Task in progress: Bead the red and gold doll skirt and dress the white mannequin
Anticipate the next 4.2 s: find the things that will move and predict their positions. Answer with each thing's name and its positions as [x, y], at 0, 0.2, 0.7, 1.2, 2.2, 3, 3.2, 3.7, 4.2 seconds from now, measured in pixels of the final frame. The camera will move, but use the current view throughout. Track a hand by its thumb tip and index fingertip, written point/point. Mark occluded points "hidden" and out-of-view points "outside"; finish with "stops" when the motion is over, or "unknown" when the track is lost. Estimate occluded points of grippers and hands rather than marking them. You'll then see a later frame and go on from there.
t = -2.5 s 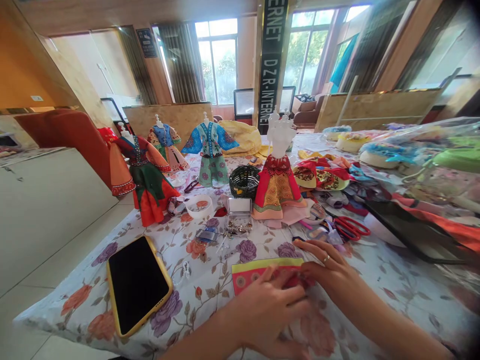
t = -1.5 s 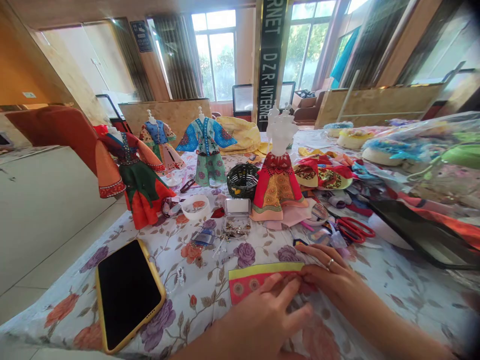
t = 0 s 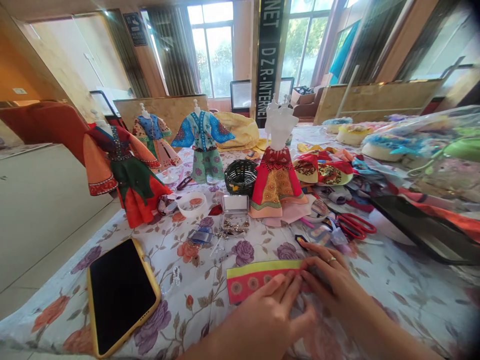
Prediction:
left hand: outside/[311, 305] outside/[311, 306] outside/[310, 302] outside/[302, 297] outside/[306, 284] [324, 359]/[306, 288] outside/[304, 288] outside/[301, 290] outside/[280, 302]
right hand: [306, 269]/[302, 272] [307, 270]/[301, 272] [306, 272]/[300, 272] [305, 270]/[295, 267] [305, 272]/[295, 268] [303, 268]/[298, 270] [301, 270]/[297, 270] [310, 275]/[299, 273] [320, 294]/[291, 285]

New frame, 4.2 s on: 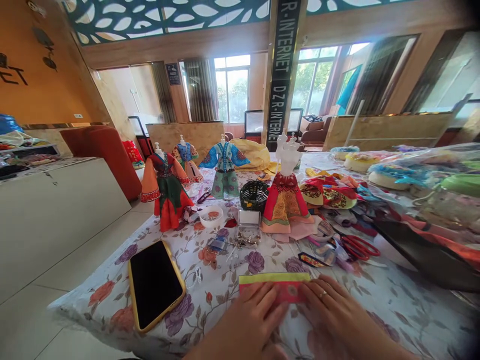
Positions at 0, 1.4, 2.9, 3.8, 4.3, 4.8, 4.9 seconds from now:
clear plastic bead box: [248, 236] [248, 235] [273, 254] stops
left hand: outside/[288, 304] [242, 237]/[245, 244] [267, 263]/[270, 270] [268, 263]/[269, 273] [269, 262]/[268, 270] [272, 264]/[271, 266] [274, 265]/[275, 263]
right hand: [324, 299]/[298, 291] [279, 317]/[273, 302] [288, 250]/[279, 253] [294, 261]/[281, 258] [295, 257]/[281, 255] [298, 247]/[299, 256] [302, 246]/[304, 256]

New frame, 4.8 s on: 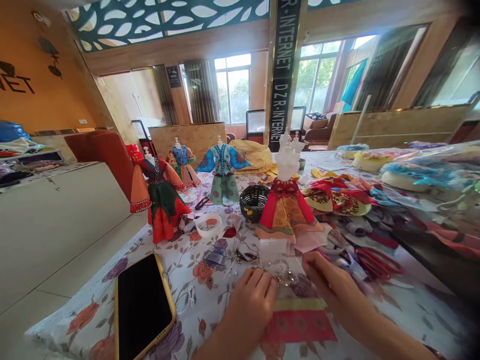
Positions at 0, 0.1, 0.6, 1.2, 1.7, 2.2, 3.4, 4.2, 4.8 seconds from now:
white tape roll: [209, 225] [209, 225] [209, 225] [211, 221] [216, 218] [251, 251] [263, 272] [269, 275] [277, 287]
left hand: [276, 286]/[275, 288] [278, 288]/[279, 284] [229, 249]/[230, 250] [218, 228]/[225, 219] [224, 222]/[227, 216] [259, 268]/[267, 267] [273, 309]/[283, 304] [278, 315]/[287, 311] [282, 337]/[294, 324]
right hand: [307, 266]/[308, 277] [311, 265]/[313, 277] [318, 263]/[319, 278] [310, 278]/[316, 291] [307, 301]/[304, 311] [306, 298]/[300, 307] [302, 305]/[296, 310] [303, 294]/[295, 302] [311, 297]/[303, 293]

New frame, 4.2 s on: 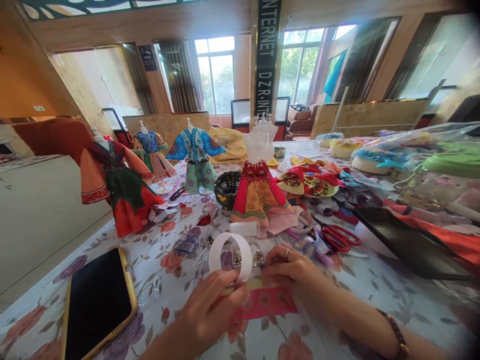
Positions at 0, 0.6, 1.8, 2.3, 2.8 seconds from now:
white tape roll: [230, 259] [238, 270] [240, 277] stops
left hand: [234, 296]/[246, 292] [238, 317]/[252, 303] [256, 329]/[270, 315] [253, 323]/[271, 316] [255, 323]/[270, 310]
right hand: [267, 274]/[259, 283] [270, 276]/[261, 273] [271, 298]/[259, 298] [274, 309]/[261, 308] unknown

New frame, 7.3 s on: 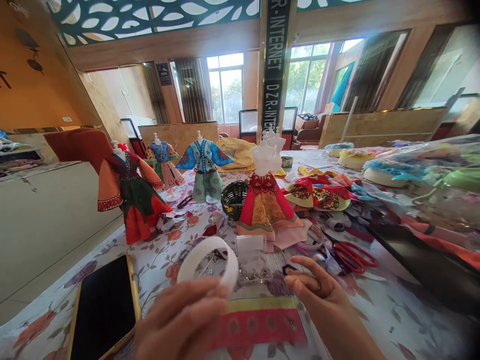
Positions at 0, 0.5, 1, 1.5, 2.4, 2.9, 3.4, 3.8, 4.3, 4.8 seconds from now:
white tape roll: [208, 270] [178, 223] [177, 220] [188, 224] stops
left hand: [208, 291]/[216, 294] [185, 226]/[188, 227] [198, 220]/[195, 217] [215, 237]/[212, 239] unknown
right hand: [290, 277]/[288, 262] [290, 269]/[291, 262] [301, 261]/[290, 261] [300, 262]/[289, 260] [303, 263]/[292, 259] [304, 263]/[293, 259] [303, 264]/[293, 259] [303, 264]/[292, 259] [302, 264]/[291, 261] [297, 267]/[286, 264]

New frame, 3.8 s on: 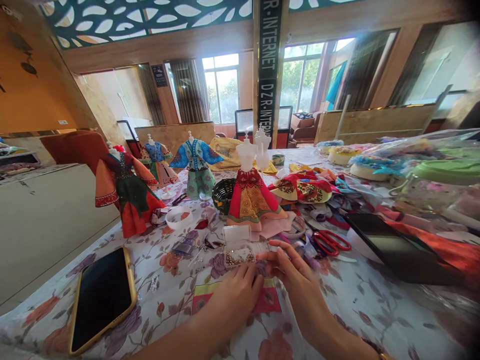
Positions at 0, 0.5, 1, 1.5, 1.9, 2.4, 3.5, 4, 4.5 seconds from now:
left hand: [252, 285]/[258, 282] [238, 277]/[246, 280] [235, 257]/[235, 265] [234, 264]/[234, 261] [230, 296]/[239, 276] [230, 301]/[240, 285] [243, 264]/[238, 258] [241, 260]/[246, 265] [228, 267]/[237, 270]
right hand: [277, 246]/[270, 244] [275, 246]/[269, 246] [272, 250]/[265, 249] [270, 249]/[261, 252] [267, 252]/[256, 255] [268, 255]/[255, 256] [269, 255]/[258, 253] [270, 248]/[259, 249] [265, 269]/[254, 256]

